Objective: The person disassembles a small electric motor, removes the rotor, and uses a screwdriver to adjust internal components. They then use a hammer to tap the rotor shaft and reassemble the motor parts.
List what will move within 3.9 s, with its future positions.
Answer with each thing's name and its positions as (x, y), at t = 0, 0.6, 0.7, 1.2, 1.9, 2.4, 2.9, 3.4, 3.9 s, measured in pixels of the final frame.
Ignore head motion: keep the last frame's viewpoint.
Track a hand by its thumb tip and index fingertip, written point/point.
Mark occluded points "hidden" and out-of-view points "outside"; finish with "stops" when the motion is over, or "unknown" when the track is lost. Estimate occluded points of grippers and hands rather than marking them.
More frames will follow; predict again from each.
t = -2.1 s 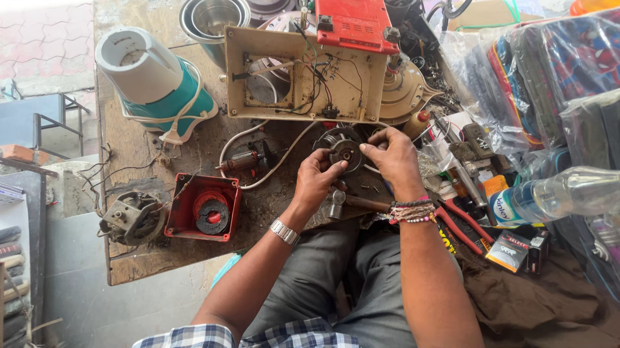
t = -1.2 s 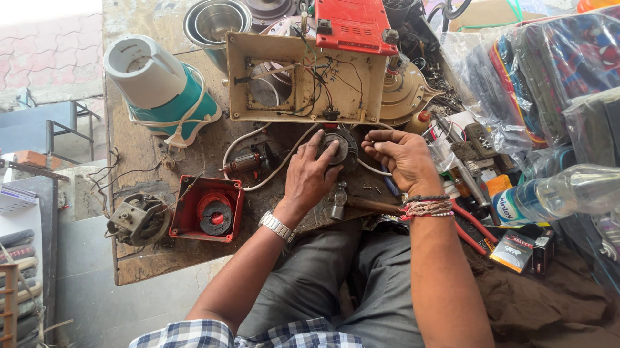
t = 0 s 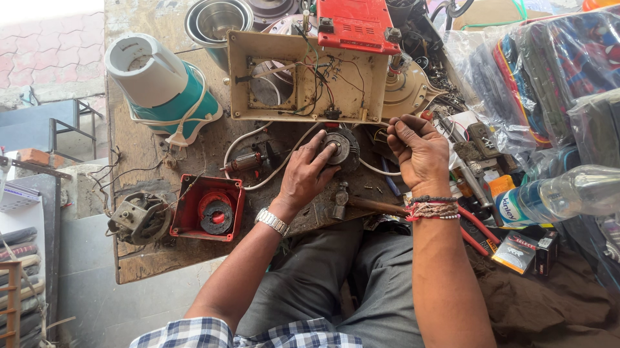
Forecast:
round grey metal motor end bracket: (338, 149) (335, 146) (330, 142) (334, 145) (348, 153) (349, 156) stops
left hand: (335, 171)/(332, 143) (338, 163)/(333, 138) (328, 151)/(317, 131) (310, 135)/(335, 135) (328, 139)/(353, 148) (331, 141)/(353, 151) stops
right hand: (402, 124)/(403, 118) (398, 123)/(399, 118) (396, 124)/(398, 117) (379, 135)/(381, 129) (361, 151)/(359, 140) (360, 161)/(357, 148) (360, 156)/(358, 143) (360, 159)/(356, 146) (361, 160)/(356, 138)

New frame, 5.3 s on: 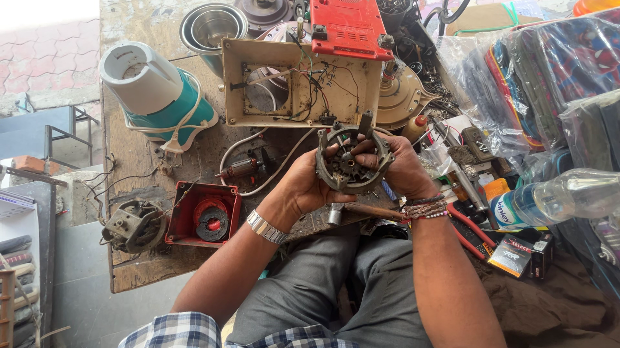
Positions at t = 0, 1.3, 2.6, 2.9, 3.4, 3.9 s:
right hand: (361, 159)/(356, 142) (367, 159)/(363, 146) (366, 165)/(364, 156) (365, 165)/(361, 150) stops

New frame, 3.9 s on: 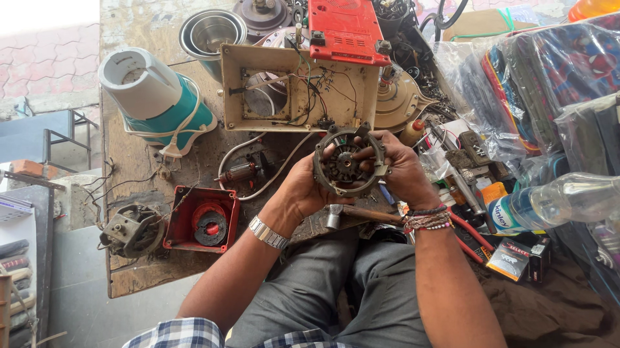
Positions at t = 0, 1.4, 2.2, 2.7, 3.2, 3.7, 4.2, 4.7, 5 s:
round grey metal motor end bracket: (349, 160) (324, 152) stops
left hand: (328, 145)/(349, 152) (366, 200)/(368, 194) (378, 190)/(372, 184) (350, 157)/(346, 151) (346, 146)/(340, 158) (345, 145)/(340, 166) (349, 143)/(339, 155) (342, 145)/(340, 172) (347, 145)/(340, 158)
right hand: (359, 170)/(356, 157) (382, 144)/(384, 141) (384, 147)/(388, 141) (356, 163)/(354, 156) (352, 163)/(353, 155) stops

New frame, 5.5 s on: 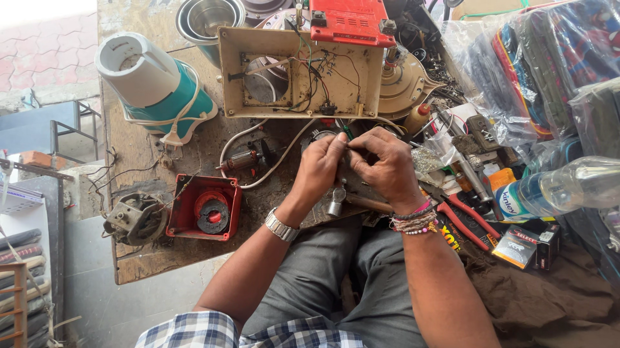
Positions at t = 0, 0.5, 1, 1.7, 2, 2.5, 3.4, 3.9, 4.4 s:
round grey metal motor end bracket: (319, 141) (319, 141) (319, 141) (330, 145) (331, 145) (332, 146) (332, 144) (332, 143) (323, 129)
left hand: (342, 137)/(346, 157) (342, 141)/(345, 153) (335, 138)/(340, 154) (330, 154)/(321, 148) (332, 150)/(322, 145) (337, 157)/(330, 151) (328, 164)/(329, 147) (326, 161)/(332, 140) (304, 130)/(314, 132)
right hand: (351, 153)/(352, 143) (350, 153)/(351, 145) (346, 159)/(346, 147) (361, 144)/(361, 137) (358, 146)/(360, 138) (359, 146)/(361, 140) (357, 149)/(359, 143) (369, 139)/(369, 132) (393, 127)/(393, 126)

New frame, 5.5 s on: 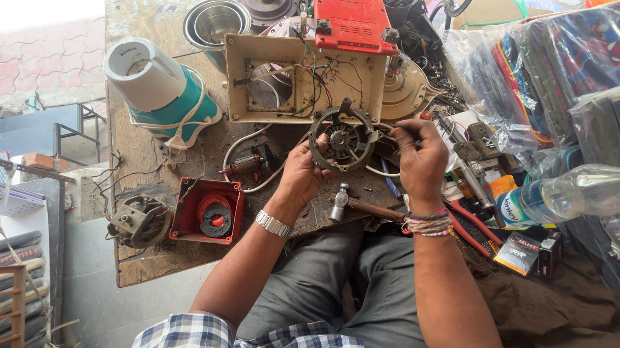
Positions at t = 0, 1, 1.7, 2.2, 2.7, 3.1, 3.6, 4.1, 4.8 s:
round grey metal motor end bracket: (342, 139) (349, 152) (345, 146) (340, 139) (342, 144) (352, 161) (359, 170) (358, 169) (346, 154)
left hand: (321, 135)/(330, 140) (326, 140)/(334, 145) (323, 137)/(333, 139) (319, 133)/(325, 140) (323, 136)/(331, 142) (329, 151)/(335, 155) (340, 161)/(344, 167) (340, 162)/(346, 169) (327, 154)/(336, 160)
right hand: (396, 127)/(399, 124) (347, 208)/(345, 199) (351, 194)/(337, 173) (364, 175)/(362, 167) (386, 146)/(389, 140) (354, 171)/(354, 164) (358, 168)/(355, 158) (356, 165)/(353, 161) (399, 144)/(415, 119)

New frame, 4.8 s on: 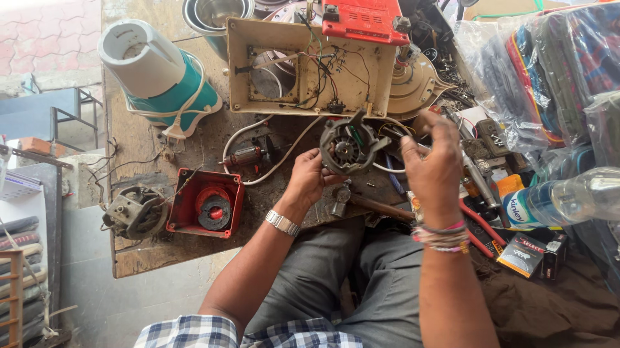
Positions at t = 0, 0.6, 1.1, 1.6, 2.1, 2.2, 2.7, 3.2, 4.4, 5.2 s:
round grey metal motor end bracket: (348, 146) (346, 147) (348, 141) (358, 147) (353, 143) (353, 143) (362, 143) (362, 140) (331, 160) (333, 157)
left hand: (328, 146)/(337, 152) (336, 145)/(340, 147) (333, 140)/(340, 147) (336, 144)/(343, 152) (335, 144)/(341, 150) (335, 144)/(341, 148) (342, 178)/(347, 152) (345, 168)/(342, 158) (318, 148)/(322, 155) (322, 143)/(321, 152)
right hand: (405, 137)/(422, 111) (358, 163)/(375, 124) (370, 149)/(372, 126) (380, 144)/(380, 126) (380, 146)/(371, 130) (380, 146)/(371, 131) (392, 138)/(372, 136) (400, 132)/(369, 136) (416, 140)/(425, 136) (376, 138)/(378, 129)

